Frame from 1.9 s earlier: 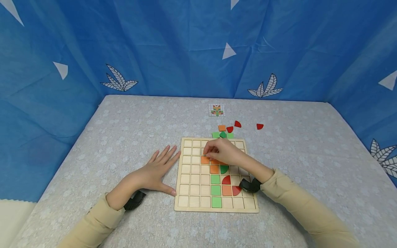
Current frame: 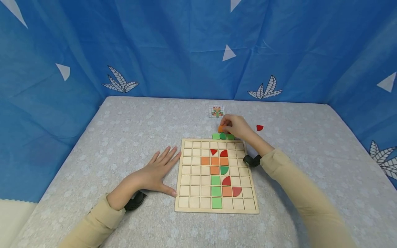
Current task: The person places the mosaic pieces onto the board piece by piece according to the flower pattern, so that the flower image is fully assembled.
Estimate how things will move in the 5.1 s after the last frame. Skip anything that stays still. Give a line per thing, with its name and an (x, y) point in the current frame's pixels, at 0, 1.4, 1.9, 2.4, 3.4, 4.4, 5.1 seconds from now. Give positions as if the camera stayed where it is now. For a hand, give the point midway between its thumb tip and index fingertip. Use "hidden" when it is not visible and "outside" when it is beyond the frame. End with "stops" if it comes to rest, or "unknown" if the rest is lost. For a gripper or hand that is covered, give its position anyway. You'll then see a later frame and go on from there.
orange square tile: (221, 129) (204, 167) (205, 169) (206, 169) (205, 170) (206, 153) (205, 156)
right hand: (222, 128) (205, 166) (205, 167) (205, 168) (206, 169) (207, 151) (206, 155)

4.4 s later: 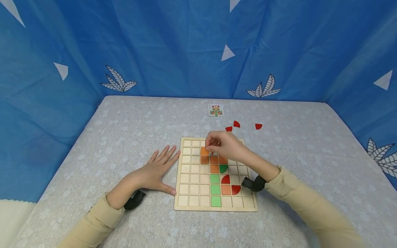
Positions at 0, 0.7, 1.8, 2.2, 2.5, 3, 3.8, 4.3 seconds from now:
orange square tile: (205, 152) (204, 155) (204, 184) (205, 187) stops
right hand: (206, 150) (205, 153) (204, 183) (205, 186) (204, 188) (207, 160) (230, 134) (231, 134)

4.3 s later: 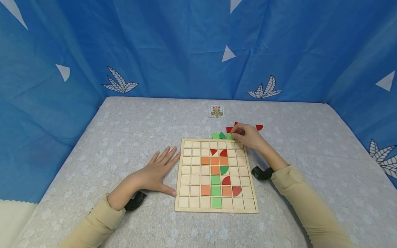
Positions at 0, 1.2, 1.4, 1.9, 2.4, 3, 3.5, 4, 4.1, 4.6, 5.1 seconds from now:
light green square tile: (230, 136) (235, 163) (235, 173) (236, 181) stops
light green square tile: (216, 136) (216, 136) (216, 136) (216, 136) (216, 136) (216, 136) (216, 136) (215, 136) (215, 136) (218, 135) (214, 147)
right hand: (232, 135) (237, 160) (237, 171) (238, 179) (237, 180) (225, 138) (216, 135) (216, 135) (217, 135) (220, 133) (217, 146)

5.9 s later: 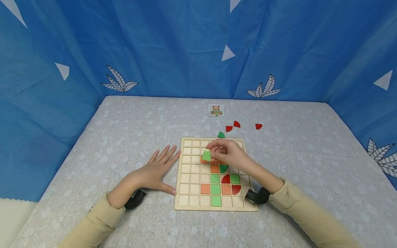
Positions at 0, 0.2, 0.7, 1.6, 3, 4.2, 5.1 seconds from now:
light green square tile: (207, 156) (206, 156) (196, 170) (195, 178) stops
red quarter-circle tile: (229, 128) (229, 128) (229, 128) (229, 128) (229, 128) (230, 132) (220, 146)
right hand: (209, 153) (207, 154) (196, 168) (196, 177) (230, 126) (231, 130) (217, 143)

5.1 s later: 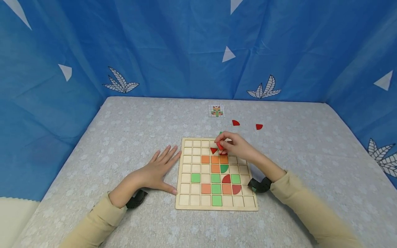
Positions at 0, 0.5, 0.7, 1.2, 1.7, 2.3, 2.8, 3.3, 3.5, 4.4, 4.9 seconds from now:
red quarter-circle tile: (220, 146) (211, 156) (210, 164) (206, 173) (206, 177) stops
right hand: (217, 144) (210, 156) (208, 161) (206, 171) (206, 176) (206, 175) (226, 133) (234, 121) (234, 123) (237, 120) (238, 118)

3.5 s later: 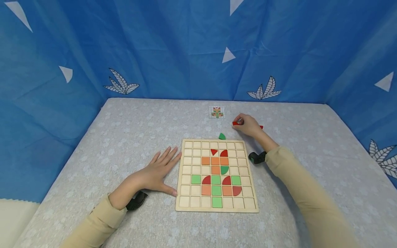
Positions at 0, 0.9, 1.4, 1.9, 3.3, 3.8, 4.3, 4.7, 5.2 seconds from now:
red quarter-circle tile: (236, 123) (237, 120) (239, 121) (224, 130) (195, 186) (195, 188) (194, 186) (196, 188) (196, 189)
right hand: (234, 124) (237, 121) (239, 119) (226, 128) (194, 185) (192, 187) (190, 186) (192, 185) (202, 184)

